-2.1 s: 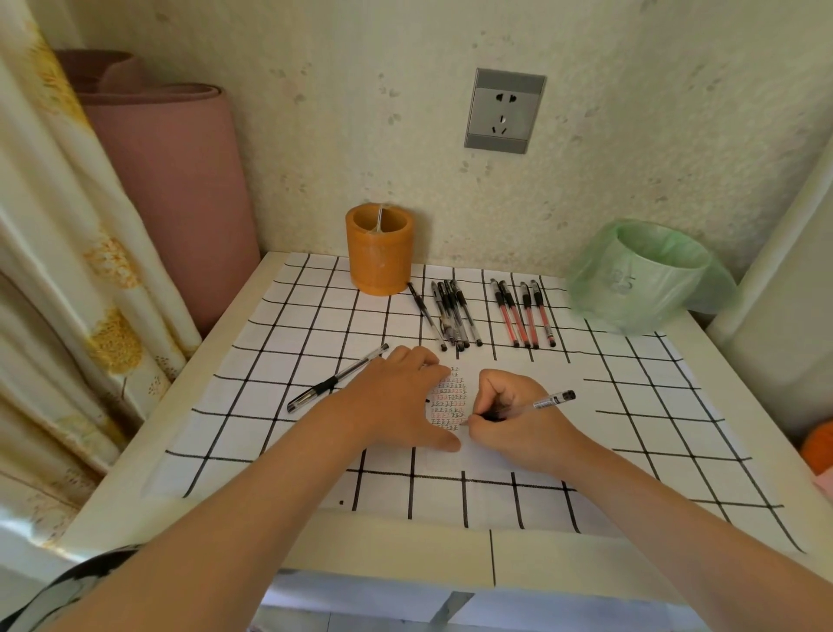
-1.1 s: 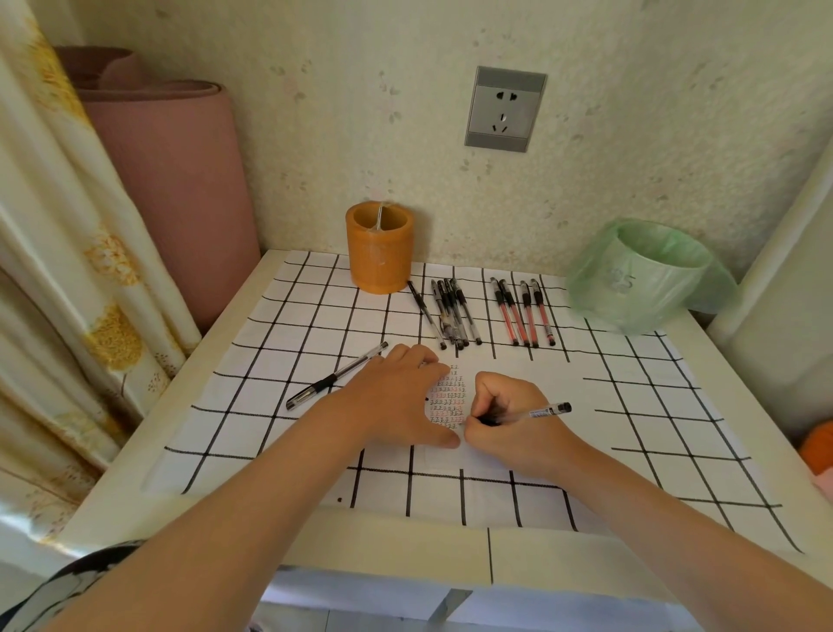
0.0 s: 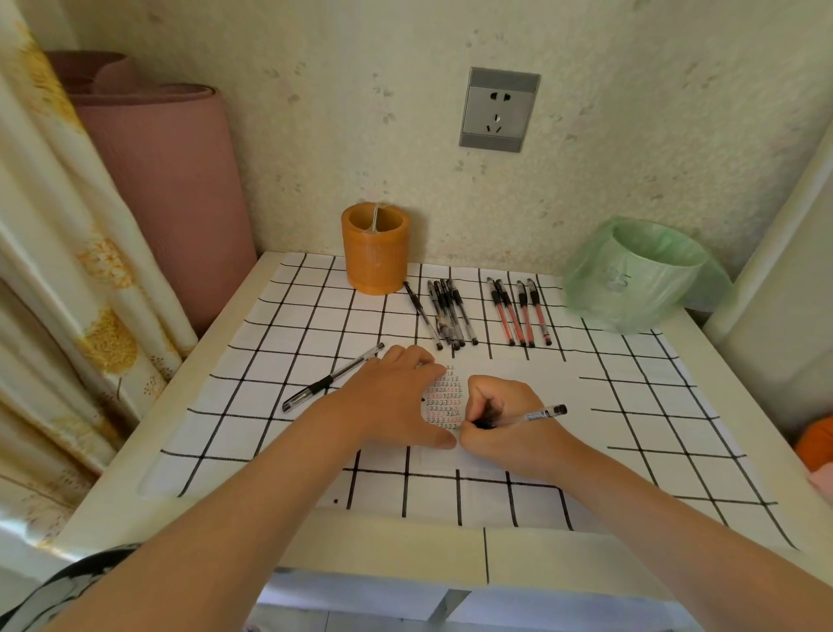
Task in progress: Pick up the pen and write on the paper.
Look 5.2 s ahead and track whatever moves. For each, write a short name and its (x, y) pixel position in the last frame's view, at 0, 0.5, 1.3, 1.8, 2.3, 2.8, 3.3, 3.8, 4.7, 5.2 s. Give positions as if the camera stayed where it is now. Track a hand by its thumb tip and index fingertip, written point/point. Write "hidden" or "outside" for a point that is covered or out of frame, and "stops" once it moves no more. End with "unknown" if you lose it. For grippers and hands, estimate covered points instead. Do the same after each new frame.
black gel pen: (518, 418) (519, 389) (482, 371) (473, 379) (463, 390) (413, 316) (411, 315) (417, 315) stops
black gel pen: (333, 377) (333, 377) (333, 377) (333, 377) (333, 377) (333, 377) (331, 381) (353, 364) (444, 372) (482, 377)
clear pen cap with black clip: (422, 400) (422, 400) (415, 376) (434, 388) (440, 401) (388, 289) (396, 293) (401, 293) (412, 292) (412, 292)
clear pen cap with black clip: (295, 399) (295, 399) (295, 399) (295, 399) (295, 399) (295, 399) hidden hidden (417, 366) (429, 372)
left hand: (457, 438)/(448, 360) (428, 376)/(429, 335) (403, 364)/(411, 370) (435, 378)/(438, 392) (448, 390)/(442, 406) (355, 304)/(352, 295) (322, 391)/(329, 379) (342, 367)/(353, 361) (422, 372)/(421, 366) (436, 378)/(432, 373)
right hand: (464, 430)/(479, 424) (473, 388)/(468, 382) (464, 375)/(445, 366) (434, 391)/(449, 386) (412, 403)/(463, 406) (433, 351)/(436, 355) (425, 331)/(423, 332) (378, 339)/(352, 327) (427, 371)/(432, 375) (440, 374)/(437, 375)

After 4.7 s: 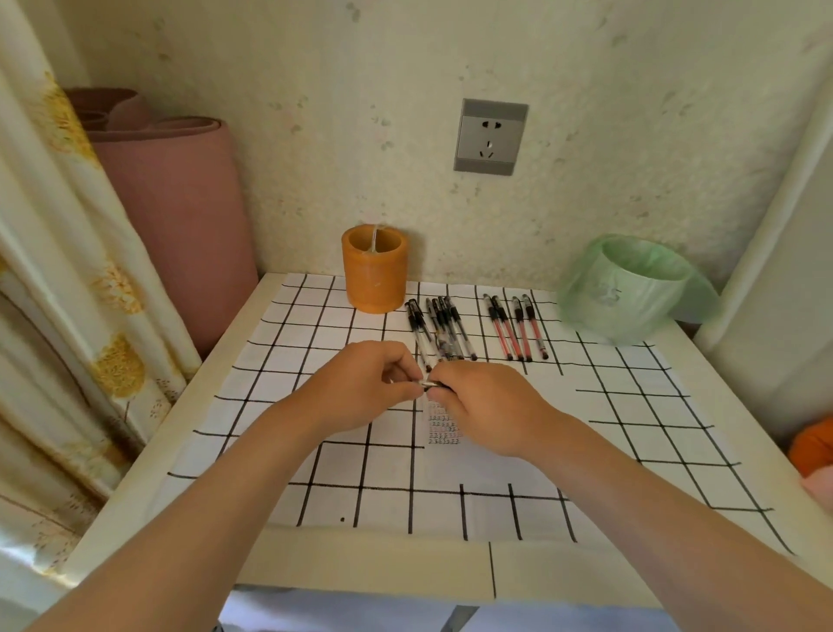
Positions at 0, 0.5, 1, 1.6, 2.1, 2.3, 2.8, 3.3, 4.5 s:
black gel pen: (445, 388) (483, 392) (491, 412) (517, 403) (522, 425) (521, 429) (522, 429) (520, 431) (524, 396)
clear pen cap with black clip: (419, 383) (432, 388) (420, 410) stops
left hand: (424, 389)/(422, 383) (438, 395)/(433, 389) (403, 405)/(418, 395) (449, 456)/(446, 377) (450, 456)/(447, 377) (450, 456)/(447, 377) (450, 457)/(446, 377) (450, 456)/(447, 377) (430, 428)/(438, 377)
right hand: (428, 387)/(434, 391) (442, 390)/(438, 391) (489, 396)/(449, 373) (474, 427)/(477, 422) (471, 437)/(483, 435) (469, 439)/(482, 437) (472, 439)/(486, 437) (471, 442)/(484, 439) (486, 397)/(468, 383)

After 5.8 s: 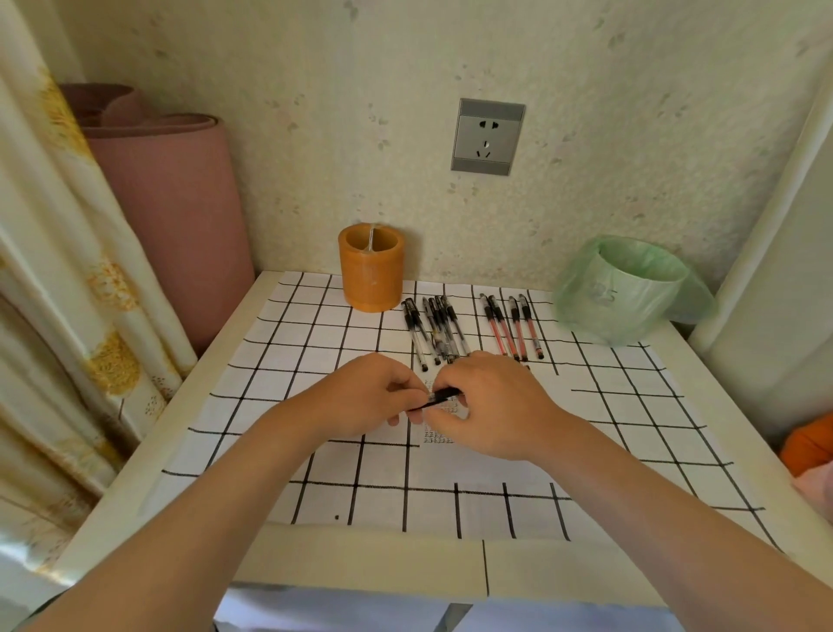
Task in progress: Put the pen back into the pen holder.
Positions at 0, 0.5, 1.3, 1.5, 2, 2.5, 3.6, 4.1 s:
black gel pen: (415, 335) (415, 335) (415, 335) (415, 335) (405, 329) (390, 337) (355, 360) (348, 329)
black gel pen: (459, 391) (451, 410) (384, 354) (370, 365) (371, 365) (365, 371) (349, 359) (346, 328)
clear pen cap with black clip: (406, 309) (406, 309) (406, 309) (406, 309) (398, 312) (370, 329) hidden hidden
clear pen cap with black clip: (420, 405) (429, 424) (360, 331) hidden hidden hidden hidden hidden
black gel pen: (423, 330) (423, 330) (423, 330) (423, 330) (417, 323) (395, 330) (361, 356) (353, 329)
left hand: (428, 395)/(432, 405) (436, 415)/(436, 426) (360, 338)/(366, 302) (357, 366)/(373, 337) (363, 358)/(380, 341) (363, 359)/(372, 348) (335, 366)/(336, 344) (341, 288)/(347, 294)
right hand: (420, 409)/(439, 405) (410, 423)/(464, 422) (399, 370)/(394, 357) (373, 371)/(388, 373) (404, 328)/(427, 339) (403, 340)/(410, 335) (380, 374)/(362, 358) (340, 337)/(340, 338)

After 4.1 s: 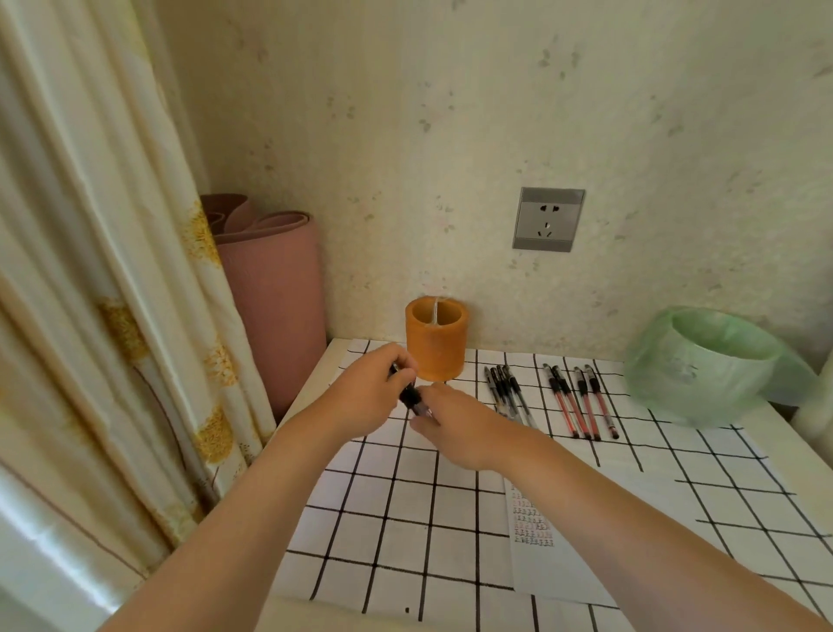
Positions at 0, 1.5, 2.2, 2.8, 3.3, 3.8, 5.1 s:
black gel pen: (416, 404) (415, 301) hidden hidden hidden hidden hidden
black gel pen: (415, 405) (413, 300) hidden hidden hidden hidden hidden
black gel pen: (419, 403) (419, 302) hidden hidden hidden hidden hidden
bunch of black pens: (509, 396) (509, 396) (509, 396) (506, 392) (502, 399) (496, 348) (415, 290)
left hand: (412, 366)/(417, 372) (410, 285)/(416, 264) (475, 324)/(489, 320) (484, 392)/(513, 375) (494, 404)/(493, 392) (491, 348)/(494, 327) (416, 275)/(423, 252)
right hand: (409, 413)/(409, 414) (411, 293)/(406, 295) (490, 349)/(487, 343) (514, 402)/(515, 389) (514, 404)/(509, 389) (492, 362)/(485, 364) (406, 305)/(404, 295)

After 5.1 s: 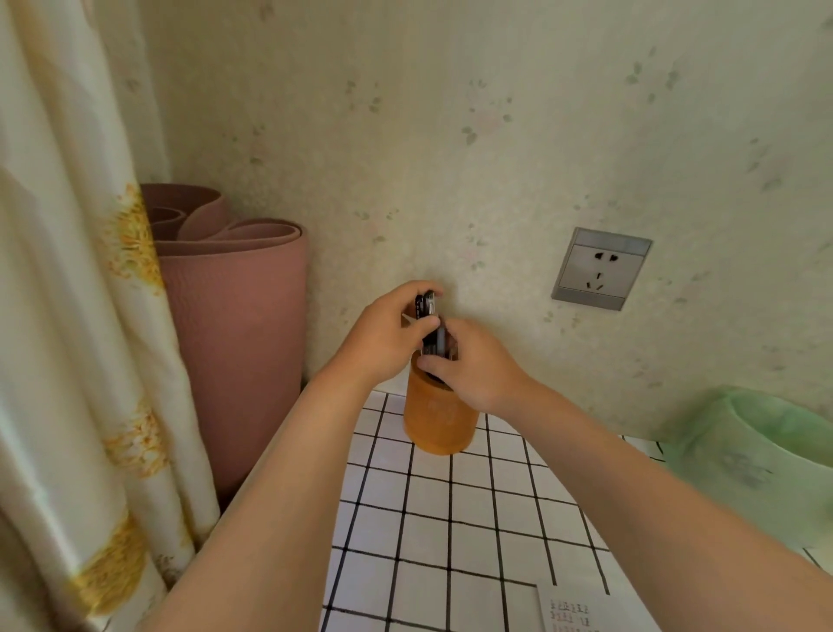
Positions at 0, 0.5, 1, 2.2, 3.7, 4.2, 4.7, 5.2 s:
bunch of red pens with black grips: (636, 480) (636, 480) (636, 480) (642, 512) (598, 449) (596, 458) (579, 447) (562, 436)
left hand: (433, 319)/(445, 290) (424, 327)/(435, 314) (422, 336)/(445, 317) (581, 467)/(598, 448) (596, 400)/(611, 368) (601, 419)/(607, 413) (579, 405)/(582, 408) (573, 375)/(568, 353)
right hand: (417, 357)/(417, 343) (437, 350)/(440, 314) (430, 356)/(440, 307) (604, 482)/(625, 474) (552, 449)/(550, 440) (551, 455)/(543, 452) (540, 444)/(535, 436) (543, 424)/(530, 414)

